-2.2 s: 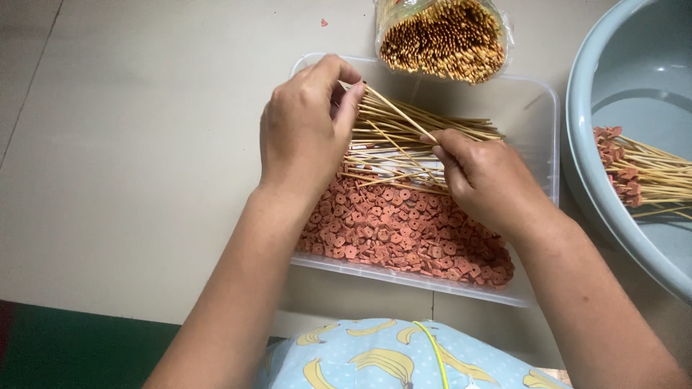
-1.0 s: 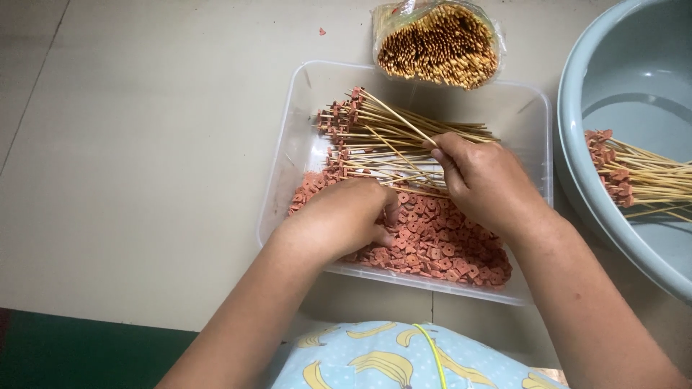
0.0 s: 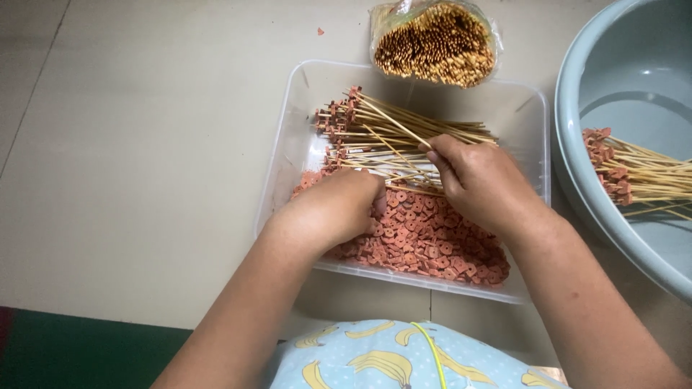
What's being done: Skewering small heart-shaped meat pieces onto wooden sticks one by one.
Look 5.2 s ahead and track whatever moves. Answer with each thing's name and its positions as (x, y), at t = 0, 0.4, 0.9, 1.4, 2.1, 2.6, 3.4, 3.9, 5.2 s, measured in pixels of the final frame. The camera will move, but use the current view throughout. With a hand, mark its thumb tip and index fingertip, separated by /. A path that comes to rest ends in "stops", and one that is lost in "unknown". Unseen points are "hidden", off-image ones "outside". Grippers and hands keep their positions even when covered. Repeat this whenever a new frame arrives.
wooden skewer: (402, 125) (404, 126) (403, 127) (402, 125) (397, 126) (393, 113) (390, 127) (390, 126) hidden
small heart-shaped meat piece: hidden hidden hidden hidden (403, 213) (378, 141) (342, 100) (344, 102) hidden
left hand: (369, 232)/(371, 220) (362, 219)/(372, 223) (357, 215)/(373, 203) (386, 214)/(403, 204) (392, 216)/(416, 201) (377, 148)/(385, 136) (332, 100)/(316, 77) (337, 105)/(332, 86) (359, 131)/(347, 96)
right hand: (439, 152)/(430, 155) (440, 155)/(431, 158) (438, 155)/(431, 154) (438, 154)/(430, 156) (436, 153)/(426, 155) (436, 155)/(414, 129) (440, 164)/(402, 132) (443, 164)/(405, 132) (445, 166)/(439, 137)

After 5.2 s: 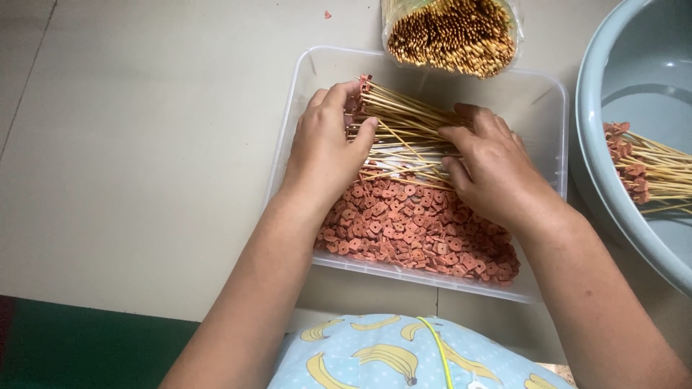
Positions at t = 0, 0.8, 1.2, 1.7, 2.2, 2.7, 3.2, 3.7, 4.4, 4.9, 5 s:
left hand: (366, 124)/(354, 87) (388, 49)/(393, 50) (395, 50)/(390, 44) (424, 19)/(413, 4) (420, 30)/(425, 26) (411, 18)/outside (392, 42)/(401, 43) (389, 36)/(400, 35) (401, 9)/(405, 2) outside/(438, 1) (412, 17)/(419, 3)
right hand: (453, 162)/(447, 132) (448, 158)/(436, 135) (446, 158)/(436, 137) (445, 155)/(433, 135) (444, 156)/(433, 135) (446, 154)/(433, 131) (446, 154)/(432, 130) (445, 155)/(431, 132) (438, 145)/(429, 136) (458, 124)/(446, 97) (463, 122)/(449, 97)

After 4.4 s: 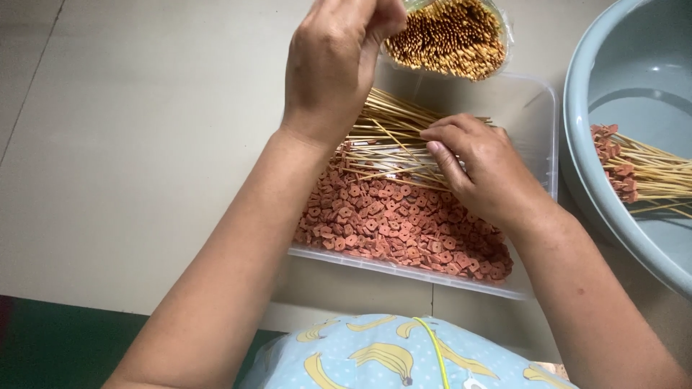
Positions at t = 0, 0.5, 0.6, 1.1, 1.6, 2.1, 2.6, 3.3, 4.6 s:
wooden skewer: hidden (435, 71) (434, 83) (415, 90) (412, 94) (409, 98) stops
left hand: (396, 12)/(400, 5) outside/(430, 3) (405, 19)/(412, 5) (417, 164)/(405, 136) (422, 269)/(408, 228) (406, 243)/(409, 243) (404, 252)/(416, 242) (409, 243)/(422, 241) (409, 236)/(421, 225)
right hand: (433, 147)/(425, 138) (453, 125)/(441, 99) (457, 123)/(443, 99) (462, 133)/(445, 106) (457, 135)/(440, 110) (455, 138)/(440, 114) (453, 140)/(439, 115) (456, 141)/(441, 115) (451, 140)/(437, 118)

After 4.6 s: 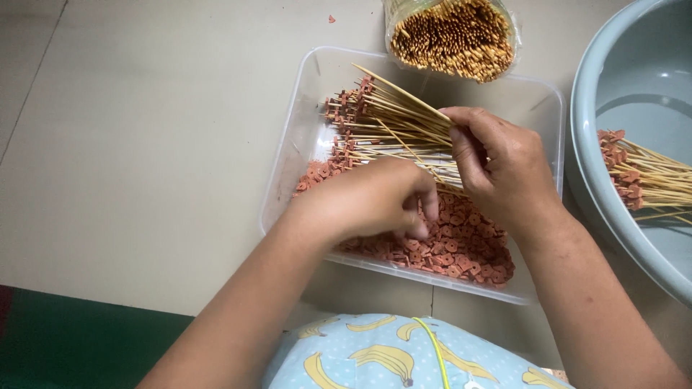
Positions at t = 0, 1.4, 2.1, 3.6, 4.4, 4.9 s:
small heart-shaped meat piece: (426, 230) (354, 77) (361, 73) (365, 82) hidden hidden
left hand: (414, 233)/(426, 223) (350, 74)/(343, 50) (355, 76)/(355, 54) (358, 85)/(359, 67) (411, 26)/(403, 22) outside
right hand: (458, 137)/(445, 114) (454, 153)/(425, 121) (459, 147)/(429, 115) (468, 136)/(452, 118) stops

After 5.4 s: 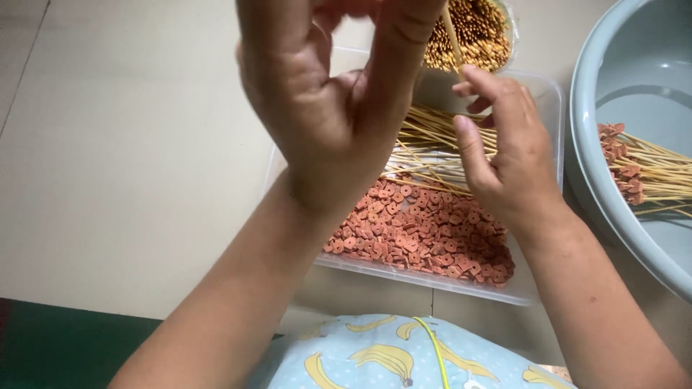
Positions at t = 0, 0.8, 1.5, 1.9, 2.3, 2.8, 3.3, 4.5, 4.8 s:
wooden skewer: hidden (417, 122) (418, 130) (418, 131) (419, 131) (419, 131) (415, 115) (406, 108) (407, 106)
small heart-shaped meat piece: hidden hidden hidden hidden hidden (432, 256) (428, 253) (378, 84) (380, 85)
right hand: (461, 117)/(463, 71) (457, 144)/(431, 120) (455, 149)/(431, 126) (453, 149)/(431, 127) (455, 149)/(431, 126) (455, 149)/(431, 128) (457, 149)/(435, 119) (448, 152)/(420, 117) (448, 150)/(420, 116)

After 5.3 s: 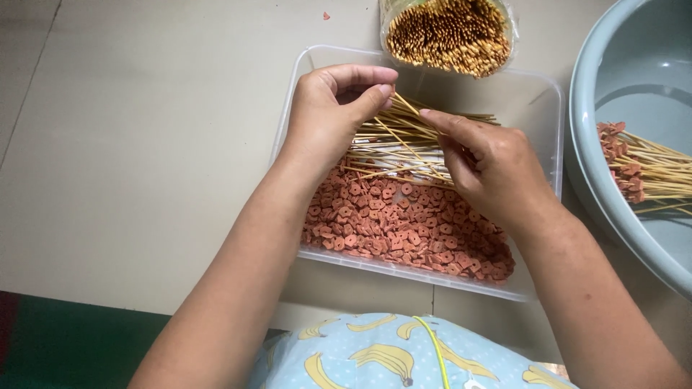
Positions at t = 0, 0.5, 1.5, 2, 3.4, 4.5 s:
small heart-shaped meat piece: (391, 91) (411, 119) (357, 74) (358, 73) (367, 76) (372, 82)
left hand: (387, 96)/(391, 82) (402, 123)/(414, 112) (349, 77)/(328, 47) (351, 72)/(332, 36) (361, 79)/(363, 69) (365, 87)/(368, 77)
right hand: (450, 151)/(423, 116) (450, 156)/(422, 120) (446, 155)/(419, 123) (446, 156)/(419, 124) (448, 153)/(420, 122) (452, 150)/(437, 132)

